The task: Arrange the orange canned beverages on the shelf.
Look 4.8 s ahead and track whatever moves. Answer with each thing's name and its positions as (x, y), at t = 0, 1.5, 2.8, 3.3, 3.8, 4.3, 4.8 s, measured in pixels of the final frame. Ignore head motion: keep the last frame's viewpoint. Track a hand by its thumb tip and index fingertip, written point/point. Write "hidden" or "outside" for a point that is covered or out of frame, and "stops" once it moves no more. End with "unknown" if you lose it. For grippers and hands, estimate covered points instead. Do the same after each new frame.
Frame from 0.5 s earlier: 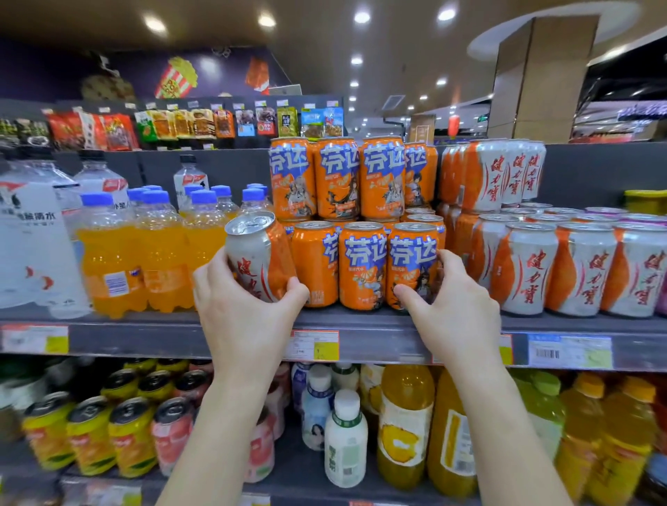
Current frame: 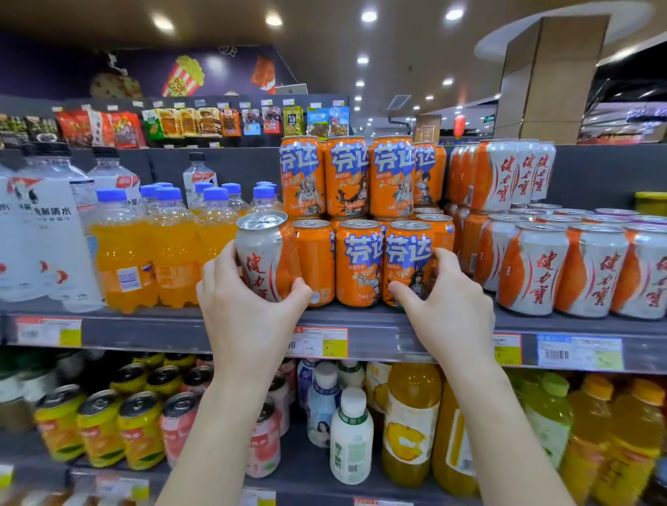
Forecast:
silver and orange Jianlibao can: (268, 257) (579, 258) (564, 157) (531, 177) (537, 176) stops
left hand: (303, 278)/(244, 239) (595, 304)/(561, 225) (567, 229)/(568, 206) (568, 233)/(564, 216) (560, 228)/(555, 197) (470, 244)/(467, 219) (336, 254)/(323, 224)
right hand: (392, 279)/(432, 250) (594, 257)/(605, 230) (570, 159)/(582, 142) (537, 184)/(538, 166) (546, 166)/(560, 158) (479, 172)/(477, 153) (383, 190)/(405, 193)

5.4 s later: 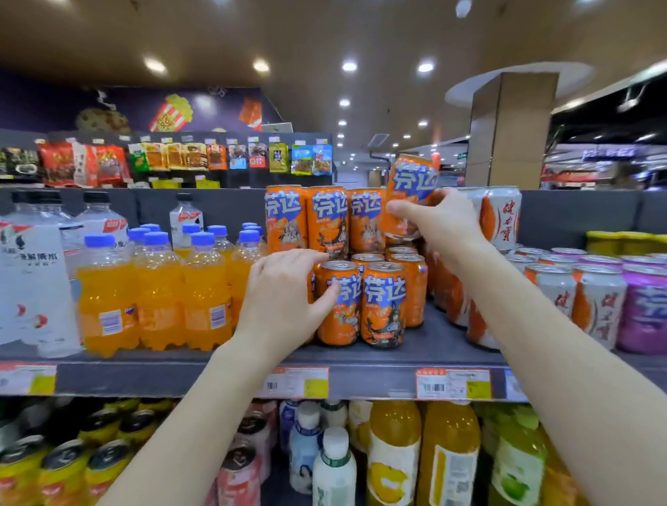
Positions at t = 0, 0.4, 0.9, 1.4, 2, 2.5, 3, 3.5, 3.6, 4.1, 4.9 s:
orange Fanta can: (410, 196) (444, 281) (431, 304) (431, 303) (430, 304) (426, 304) (425, 305) (418, 300) (418, 300) (418, 300) (421, 305)
orange Fanta can: (312, 295) (303, 303) (295, 304) (293, 306) (293, 306) (289, 307) (288, 316) (288, 306) (287, 306) (286, 308) (288, 322)
left hand: (335, 284)/(324, 256) (310, 298)/(303, 259) (301, 295)/(298, 265) (312, 282)/(307, 258) (301, 285)/(305, 263) (299, 286)/(302, 262) (354, 277)/(345, 264) (305, 278)/(290, 257) (303, 277)/(292, 263) (294, 276)/(293, 261) (331, 279)/(322, 243)
right hand: (386, 207)/(407, 201) (422, 296)/(451, 264) (410, 313)/(442, 281) (410, 314)/(438, 284) (411, 319)/(433, 294) (406, 320)/(429, 296) (406, 319)/(440, 282) (375, 309)/(393, 266) (373, 309)/(392, 267) (391, 305)/(416, 251) (407, 316)/(444, 283)

